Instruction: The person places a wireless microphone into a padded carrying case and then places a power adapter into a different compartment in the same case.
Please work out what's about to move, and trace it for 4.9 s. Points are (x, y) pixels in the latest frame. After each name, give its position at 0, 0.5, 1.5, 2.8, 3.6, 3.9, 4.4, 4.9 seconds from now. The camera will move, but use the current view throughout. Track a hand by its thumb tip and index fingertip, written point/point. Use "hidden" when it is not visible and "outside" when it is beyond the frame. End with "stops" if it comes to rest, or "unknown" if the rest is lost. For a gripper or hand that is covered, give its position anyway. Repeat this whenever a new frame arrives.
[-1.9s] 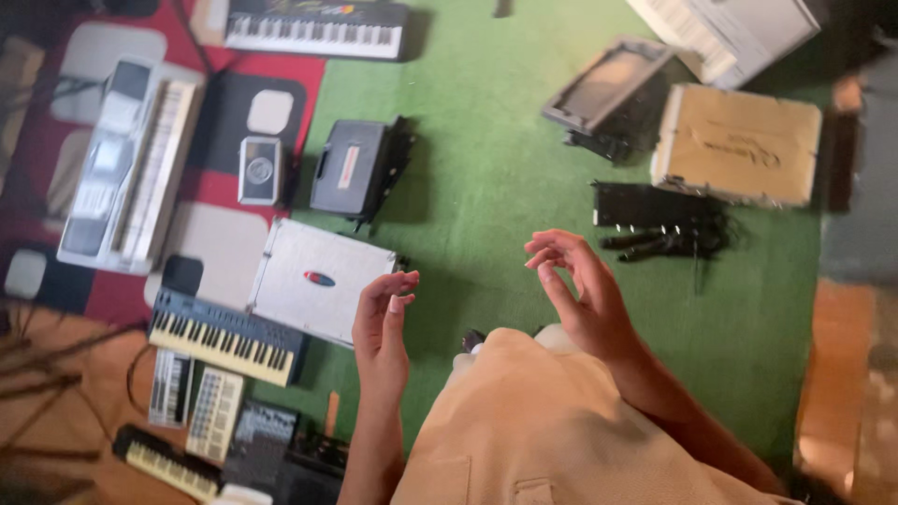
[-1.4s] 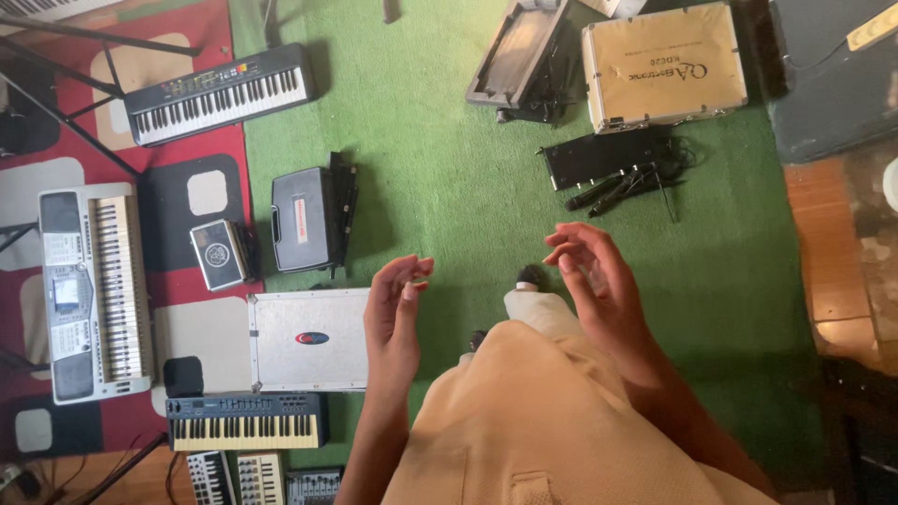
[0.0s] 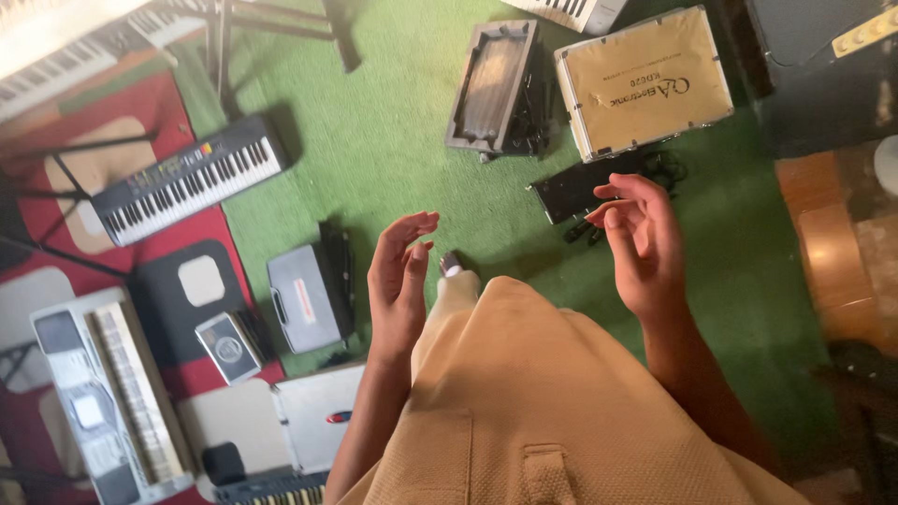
left hand: (422, 245)/(422, 218) (361, 132)/(368, 110) outside (437, 9)/outside (462, 105)/(461, 97) (470, 125)/(469, 111) (479, 144)/(479, 134) (482, 143)/(485, 126)
right hand: (609, 215)/(616, 180) (541, 153)/(553, 120) outside (540, 28)/(551, 13) (514, 119)/(525, 106) (512, 129)/(524, 116) (501, 130)/(516, 120) (498, 130)/(505, 126)

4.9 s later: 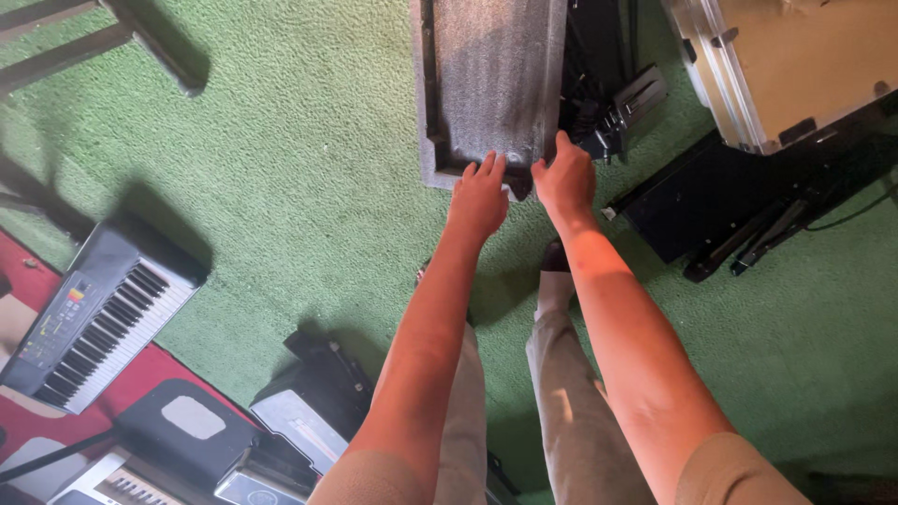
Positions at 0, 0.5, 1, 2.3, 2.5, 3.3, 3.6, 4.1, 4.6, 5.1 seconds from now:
gray foam tray insert: (490, 70) (444, 74) (342, 131) (331, 109) stops
black power adapter with coiled cable: hidden hidden (528, 139) (528, 139) (528, 139) (527, 136) (524, 149) (542, 226) outside hidden
left hand: (505, 195)/(501, 154) (493, 200)/(477, 153) (430, 239)/(405, 195) (550, 181)/(534, 137) (532, 164)/(521, 129) (526, 128)/(511, 117) (525, 138)/(509, 122) (535, 236)/(505, 200) unknown
right hand: (535, 161)/(549, 143) (510, 163)/(516, 126) (431, 202)/(426, 170) (586, 162)/(609, 122) (577, 157)/(594, 121) (533, 147)/(551, 120) (537, 160)/(553, 131) (572, 264)/(599, 207) unknown

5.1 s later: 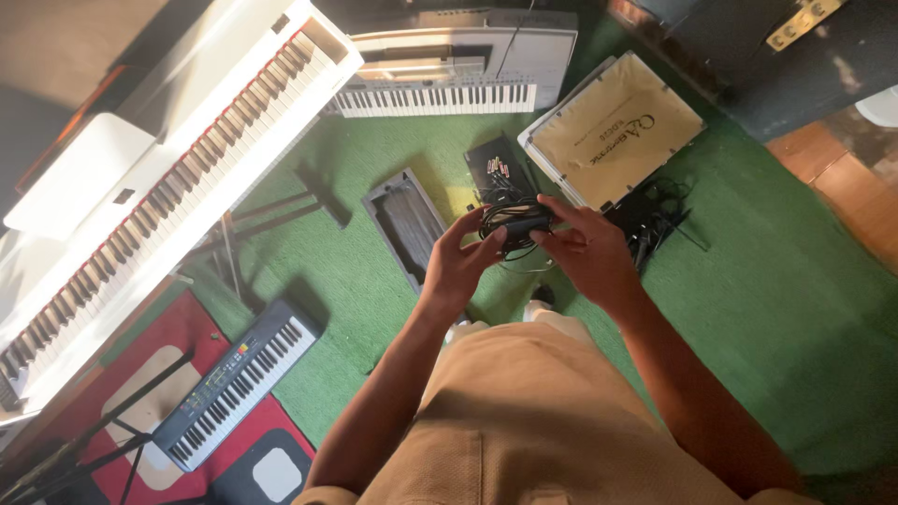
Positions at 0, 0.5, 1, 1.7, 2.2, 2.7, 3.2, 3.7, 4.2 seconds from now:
black power adapter with coiled cable: (518, 224) (572, 206) (656, 189) (692, 182) (682, 188) (752, 280) (862, 436) outside outside
left hand: (500, 234)/(490, 209) (545, 210)/(543, 192) (631, 204)/(613, 181) (672, 202)/(661, 152) (661, 200)/(682, 166) (726, 280)/(756, 254) (855, 423)/(862, 406) outside outside
right hand: (538, 241)/(542, 200) (588, 231)/(605, 168) (669, 212)/(692, 145) (695, 204)/(724, 145) (678, 216)/(729, 181) (722, 310)/(795, 298) (846, 464)/outside outside outside

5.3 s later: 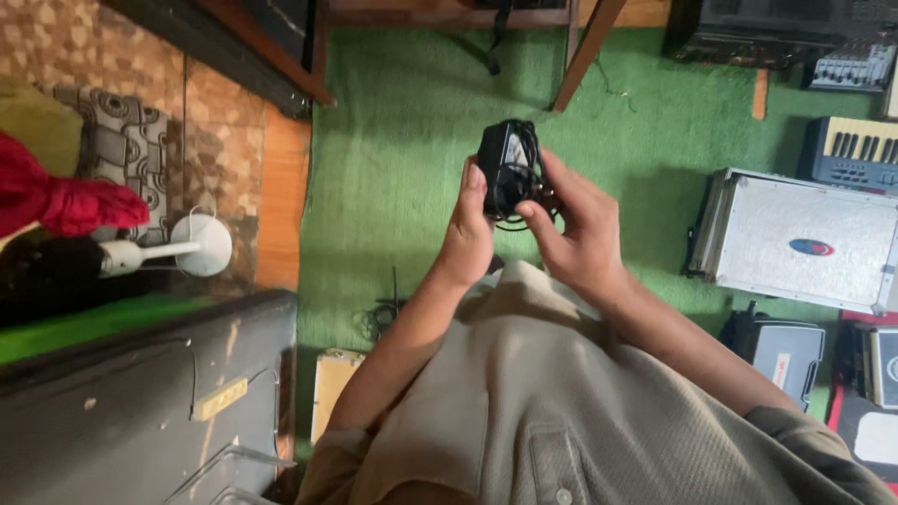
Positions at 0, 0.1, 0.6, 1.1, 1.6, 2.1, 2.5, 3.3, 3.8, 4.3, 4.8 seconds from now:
black power adapter with coiled cable: (511, 170) (513, 155) (552, 28) outside outside outside outside outside outside outside outside
left hand: (472, 167)/(507, 153) (476, 153)/(510, 142) (505, 52)/(558, 40) outside outside outside outside outside outside outside outside
right hand: (521, 201)/(540, 144) (522, 188)/(542, 131) (568, 61)/outside outside outside outside outside outside outside outside outside

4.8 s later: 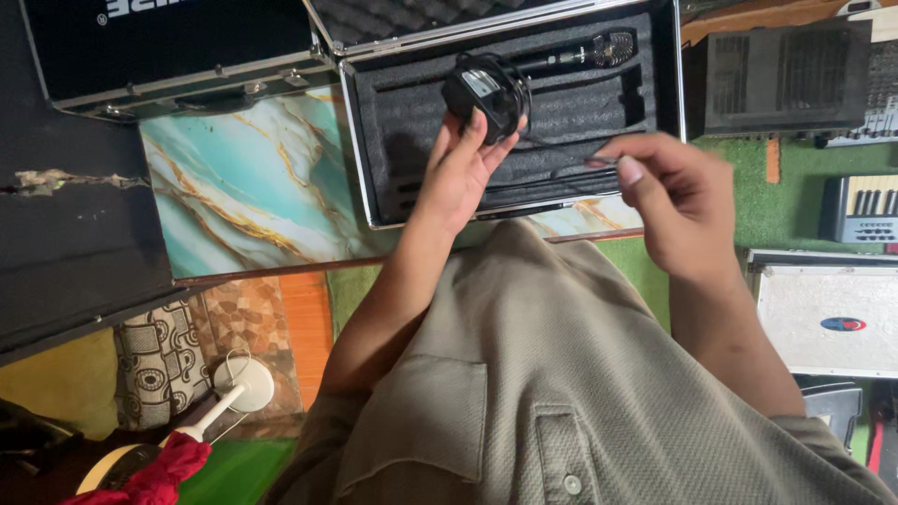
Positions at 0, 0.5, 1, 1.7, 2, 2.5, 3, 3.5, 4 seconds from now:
black power adapter with coiled cable: (485, 97) (476, 96) (473, 107) (488, 141) (495, 154) (504, 176) (510, 209) (518, 186) (505, 146)
left hand: (477, 117)/(486, 94) (460, 105)/(473, 81) (445, 101)/(498, 90) (466, 129)/(509, 111) (469, 140)/(496, 133) (481, 167)/(498, 151) (505, 207)/(524, 179) (516, 186)/(517, 157) (505, 140)/(490, 111)
right hand: (623, 165)/(602, 160) (543, 230)/(519, 217) (524, 228)/(511, 223) (532, 197)/(518, 197) (525, 201)/(516, 206) (536, 203)/(526, 204) (546, 187)/(535, 187) (553, 172)/(547, 154) (530, 150)/(537, 148)

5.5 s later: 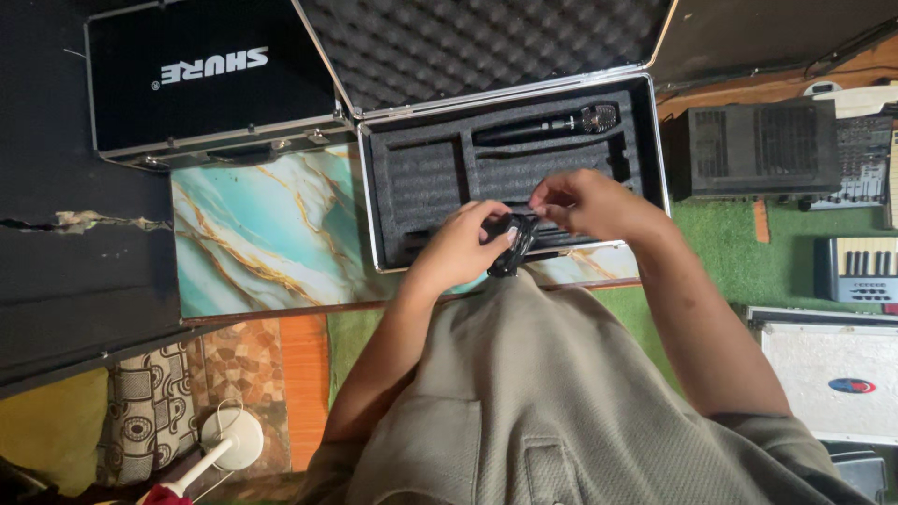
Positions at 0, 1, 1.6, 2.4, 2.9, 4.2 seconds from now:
black power adapter with coiled cable: (511, 241) (492, 194) (507, 209) (452, 207) (411, 202) (409, 205)
left hand: (513, 235)/(507, 213) (498, 187)/(472, 186) (488, 205)/(484, 167) (430, 202)/(427, 187) (390, 210)/(393, 192) (395, 214)/(392, 206)
right hand: (542, 213)/(537, 210) (491, 260)/(499, 177) (508, 249)/(513, 173) (457, 230)/(447, 176) (425, 221)/(406, 181) (421, 204)/(424, 185)

